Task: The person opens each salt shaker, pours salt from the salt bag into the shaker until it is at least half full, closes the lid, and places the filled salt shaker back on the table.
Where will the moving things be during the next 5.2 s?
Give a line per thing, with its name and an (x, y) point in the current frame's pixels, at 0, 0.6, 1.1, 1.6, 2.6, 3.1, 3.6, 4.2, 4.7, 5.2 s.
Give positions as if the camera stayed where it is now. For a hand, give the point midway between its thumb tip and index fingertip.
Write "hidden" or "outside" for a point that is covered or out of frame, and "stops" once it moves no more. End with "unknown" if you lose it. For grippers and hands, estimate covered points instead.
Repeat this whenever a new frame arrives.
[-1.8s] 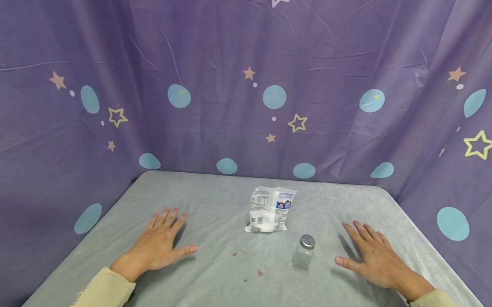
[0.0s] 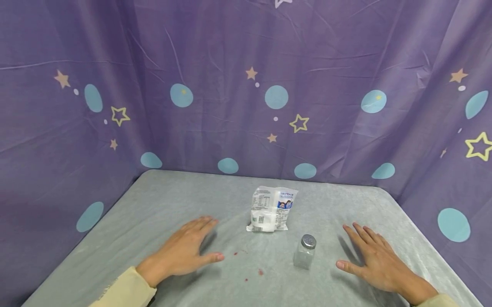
left hand: (215, 236) (225, 241) (235, 245) (244, 245) (264, 248) (275, 246) (284, 247) (294, 245) (298, 245) (300, 247)
right hand: (335, 243) (334, 245) (334, 246) (333, 248) (328, 251) (328, 253) (328, 255) (328, 257) (328, 259) (329, 264)

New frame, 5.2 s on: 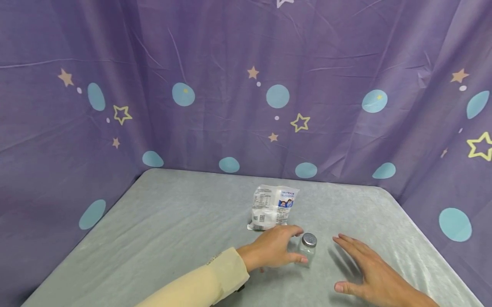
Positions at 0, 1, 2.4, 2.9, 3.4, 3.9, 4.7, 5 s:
clear glass salt shaker: (306, 252) (305, 252) (287, 255) (278, 258) (272, 260) (268, 263) stops
silver metal shaker lid: (309, 239) (308, 240) (289, 242) (281, 244) (274, 246) (270, 249) stops
left hand: (300, 246) (298, 254) (281, 258) (274, 260) (267, 261) (262, 266) stops
right hand: (330, 263) (329, 265) (327, 266) (326, 265) (324, 266) (323, 266) (321, 267) (318, 267)

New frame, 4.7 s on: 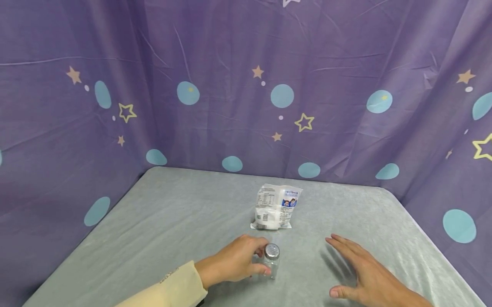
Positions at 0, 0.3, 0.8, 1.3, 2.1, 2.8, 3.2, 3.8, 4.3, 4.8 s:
right hand: (324, 267) (321, 267) (316, 266) (310, 266) (297, 268) (288, 263) (282, 261) (278, 258) (273, 256) (270, 256)

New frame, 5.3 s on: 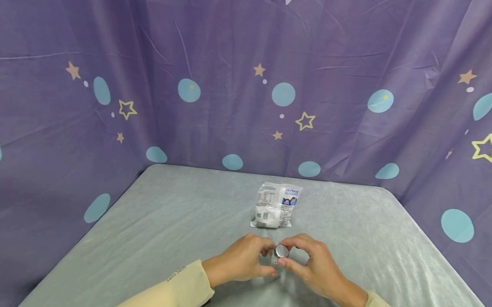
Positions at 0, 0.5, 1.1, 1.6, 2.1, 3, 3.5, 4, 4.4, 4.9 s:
silver metal shaker lid: (282, 251) (284, 251) (287, 251) (290, 252) (291, 253) (292, 253) stops
right hand: (273, 255) (275, 254) (278, 254) stops

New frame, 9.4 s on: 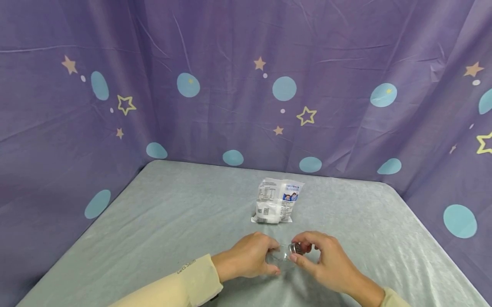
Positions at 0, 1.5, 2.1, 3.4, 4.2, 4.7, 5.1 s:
silver metal shaker lid: (297, 249) (312, 240) (317, 249) (318, 258) stops
left hand: (273, 267) (271, 268) (273, 267) (272, 268) (266, 267) stops
right hand: (284, 251) (301, 242) (306, 251) (308, 262) (307, 255) stops

